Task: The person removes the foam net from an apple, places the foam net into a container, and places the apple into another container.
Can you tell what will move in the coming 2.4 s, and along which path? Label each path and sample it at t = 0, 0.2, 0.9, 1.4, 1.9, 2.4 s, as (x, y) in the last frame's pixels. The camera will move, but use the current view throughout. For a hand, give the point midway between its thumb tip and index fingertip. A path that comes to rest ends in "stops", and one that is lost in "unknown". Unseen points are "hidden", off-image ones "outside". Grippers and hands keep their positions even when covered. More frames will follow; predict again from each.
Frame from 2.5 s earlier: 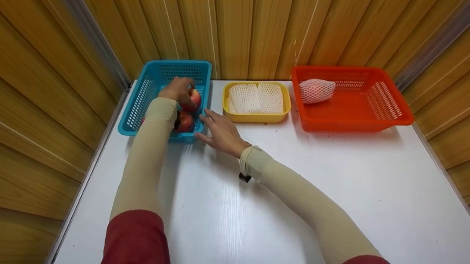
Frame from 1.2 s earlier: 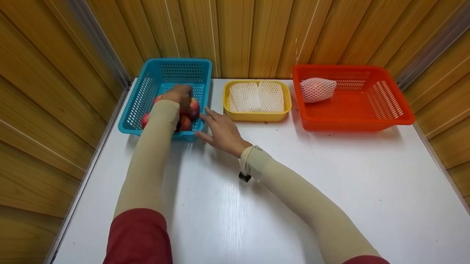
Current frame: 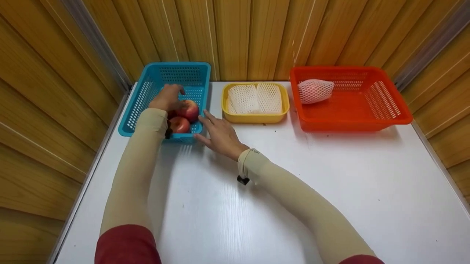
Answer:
left hand: (190, 102) (187, 100) (195, 92) (199, 92) (214, 89) (224, 87)
right hand: (200, 128) (200, 128) (223, 120) (253, 109) (275, 98) (289, 93)

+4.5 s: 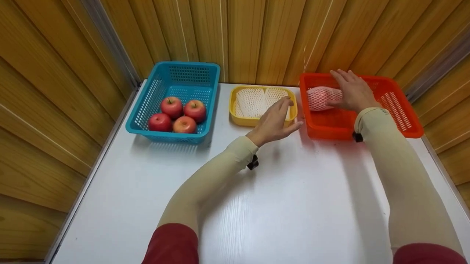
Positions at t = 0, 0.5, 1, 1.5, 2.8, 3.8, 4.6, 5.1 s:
left hand: (302, 115) (310, 116) (317, 118) (318, 119) unknown
right hand: (333, 89) (331, 88) (329, 90) (324, 91) (317, 98) (317, 99) (319, 100) (321, 99)

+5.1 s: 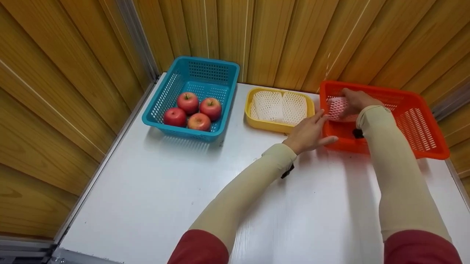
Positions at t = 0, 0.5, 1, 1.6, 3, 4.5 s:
red apple: (339, 108) (343, 104) (350, 99) (352, 104) (357, 106) (354, 110)
white foam net: (337, 108) (341, 104) (348, 99) (350, 104) (355, 106) (352, 109)
right hand: (342, 109) (345, 105) (351, 102) (353, 106) (358, 109) (355, 111)

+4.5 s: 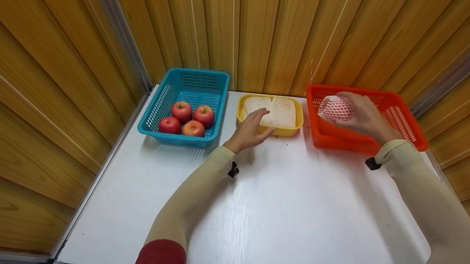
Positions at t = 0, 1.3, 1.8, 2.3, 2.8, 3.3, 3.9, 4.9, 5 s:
red apple: (338, 109) (316, 118) (302, 124) (293, 128) (285, 131) (279, 137) (272, 141) (270, 144) (269, 144)
white foam net: (336, 109) (313, 118) (299, 124) (290, 128) (282, 131) (278, 137) (271, 141) (269, 144) (268, 144)
left hand: (276, 123) (266, 126) (259, 127) (254, 132) (253, 134) (252, 135) (251, 141) (252, 145) (254, 146)
right hand: (338, 111) (315, 120) (302, 125) (294, 130) (286, 134) (279, 140) (273, 143) stops

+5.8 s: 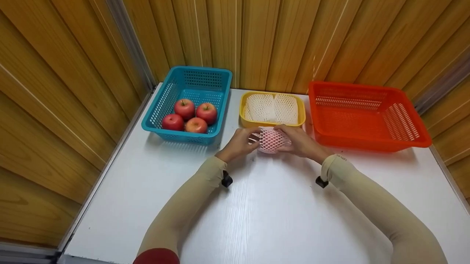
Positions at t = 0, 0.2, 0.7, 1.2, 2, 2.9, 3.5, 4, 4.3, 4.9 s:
red apple: (272, 140) (272, 140) (272, 139) (273, 138) (271, 139) (268, 140) (260, 137) (256, 137) (255, 139) (253, 142)
right hand: (279, 143) (279, 143) (280, 142) (283, 141) (283, 141) (283, 142) (285, 141) (286, 139) (286, 138) (286, 131)

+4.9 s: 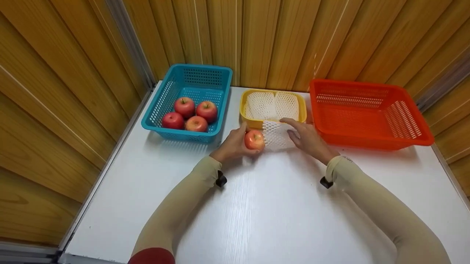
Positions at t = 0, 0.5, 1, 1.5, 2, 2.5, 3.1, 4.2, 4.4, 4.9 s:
white foam net: (278, 136) (280, 126) (279, 107) (281, 100) (284, 97) (284, 101) (282, 105) stops
right hand: (287, 129) (290, 129) (289, 115) (290, 105) (293, 100) (292, 104) (287, 114) (274, 112) stops

